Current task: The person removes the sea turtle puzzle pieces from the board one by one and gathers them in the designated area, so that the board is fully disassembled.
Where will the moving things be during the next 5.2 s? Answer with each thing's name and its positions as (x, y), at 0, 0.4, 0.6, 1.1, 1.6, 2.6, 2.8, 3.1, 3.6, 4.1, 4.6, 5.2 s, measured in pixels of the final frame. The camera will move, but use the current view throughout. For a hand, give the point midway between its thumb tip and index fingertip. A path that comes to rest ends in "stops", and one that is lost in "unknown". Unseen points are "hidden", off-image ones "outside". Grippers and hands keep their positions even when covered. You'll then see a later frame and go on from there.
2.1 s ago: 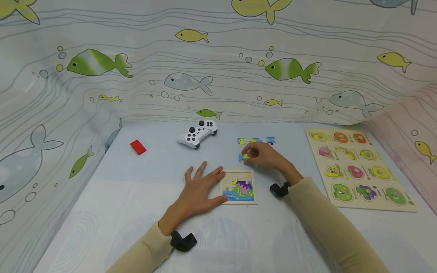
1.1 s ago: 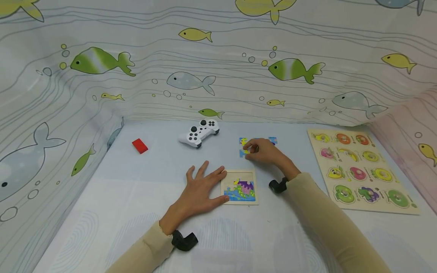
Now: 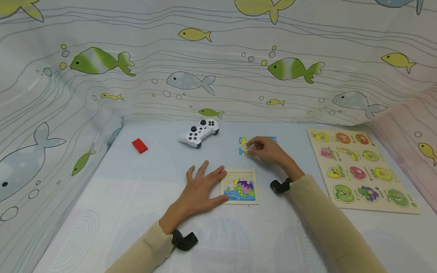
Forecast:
green, yellow and purple puzzle piece: (238, 185) (238, 185) (238, 185) (238, 185) (239, 185) (240, 185) (240, 184) (239, 184) (239, 184) (239, 185) (245, 176) (258, 164)
right hand: (244, 151) (245, 163) (240, 176) (236, 186) (235, 185) (234, 186) (234, 185) (234, 185) (233, 186) (235, 185) (241, 176) (255, 163)

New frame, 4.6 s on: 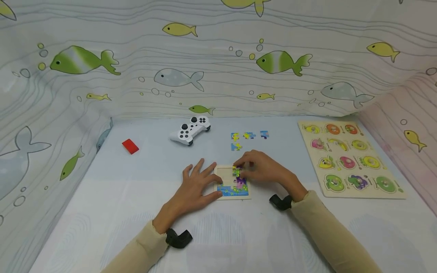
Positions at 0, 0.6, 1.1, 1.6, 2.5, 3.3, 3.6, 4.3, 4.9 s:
green, yellow and purple puzzle piece: (237, 172) (249, 159) (252, 153) (251, 152) (249, 147) stops
right hand: (233, 172) (246, 158) (248, 153) (247, 152) (247, 148) (245, 161) (240, 172) (236, 182) (236, 183)

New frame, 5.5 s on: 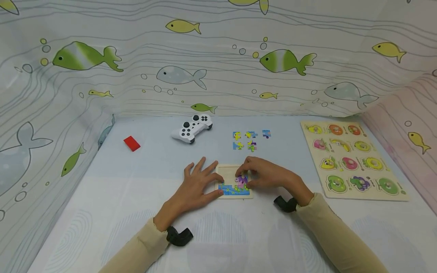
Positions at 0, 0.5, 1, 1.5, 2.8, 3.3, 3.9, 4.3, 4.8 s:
purple puzzle piece: (242, 180) (242, 180) (242, 180) (248, 169) (267, 154) (267, 150) (266, 146) stops
right hand: (238, 183) (237, 183) (238, 181) (245, 171) (266, 155) (266, 151) (265, 147) (265, 146) (256, 151)

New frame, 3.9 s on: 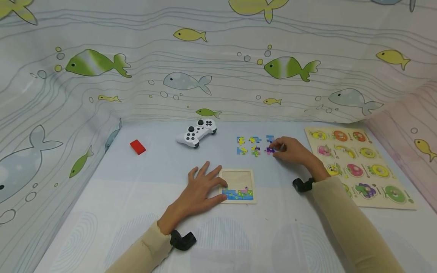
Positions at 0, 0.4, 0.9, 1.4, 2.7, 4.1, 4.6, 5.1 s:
blue corner puzzle piece: (227, 194) (227, 194) (227, 194) (227, 194) (229, 197) (228, 197) (234, 184) (242, 169)
right hand: (269, 152) (269, 150) (260, 156) (242, 174) (227, 196) (224, 194) (230, 180) (240, 166)

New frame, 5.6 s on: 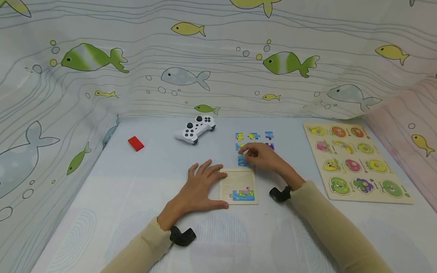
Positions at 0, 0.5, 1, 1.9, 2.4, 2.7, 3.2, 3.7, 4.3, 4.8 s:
right hand: (239, 158) (236, 162) (235, 163) (235, 161) (238, 167) (237, 185) (235, 195) stops

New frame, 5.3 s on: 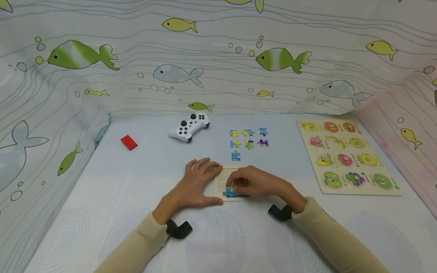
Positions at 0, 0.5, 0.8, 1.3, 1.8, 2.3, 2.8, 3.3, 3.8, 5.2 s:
blue and green puzzle piece: (231, 193) (230, 192) (231, 188) (237, 176) (245, 164) (251, 160) (250, 159) (250, 159) (250, 159) (250, 156)
right hand: (227, 192) (228, 191) (229, 187) (235, 174) (244, 163) (249, 159) (249, 158) (248, 161) (248, 161) (248, 157)

